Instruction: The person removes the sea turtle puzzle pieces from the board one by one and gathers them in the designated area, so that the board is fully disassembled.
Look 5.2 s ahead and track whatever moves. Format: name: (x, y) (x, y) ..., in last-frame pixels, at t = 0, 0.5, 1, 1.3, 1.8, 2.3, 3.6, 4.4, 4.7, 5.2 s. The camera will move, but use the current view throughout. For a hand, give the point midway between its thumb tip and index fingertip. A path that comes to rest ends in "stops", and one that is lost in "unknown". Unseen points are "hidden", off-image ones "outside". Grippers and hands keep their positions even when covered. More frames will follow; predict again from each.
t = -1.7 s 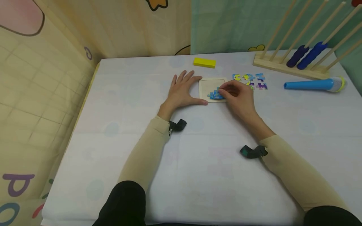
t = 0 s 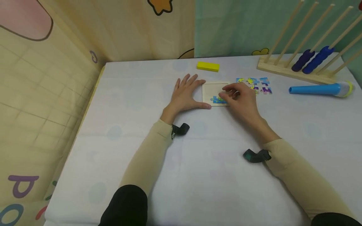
blue and green edge puzzle piece: (217, 100) (218, 99) (218, 100) (217, 100) (218, 100) (217, 99) (246, 95) (259, 102) stops
right hand: (222, 91) (218, 98) (218, 99) (218, 99) (218, 98) (217, 97) (250, 89) (263, 94) (246, 91) (224, 97)

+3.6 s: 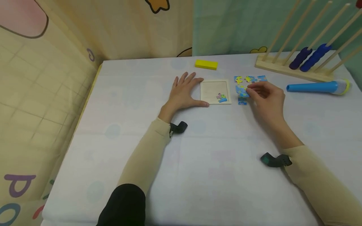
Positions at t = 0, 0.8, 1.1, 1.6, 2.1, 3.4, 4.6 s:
blue and green edge puzzle piece: (243, 93) (257, 100) stops
pink, green and blue corner puzzle piece: (222, 97) (222, 97) (222, 97) (222, 97) (222, 97) (221, 97) (268, 96)
right hand: (248, 87) (260, 92) (244, 89) (222, 95) (222, 96) (222, 93) (274, 88)

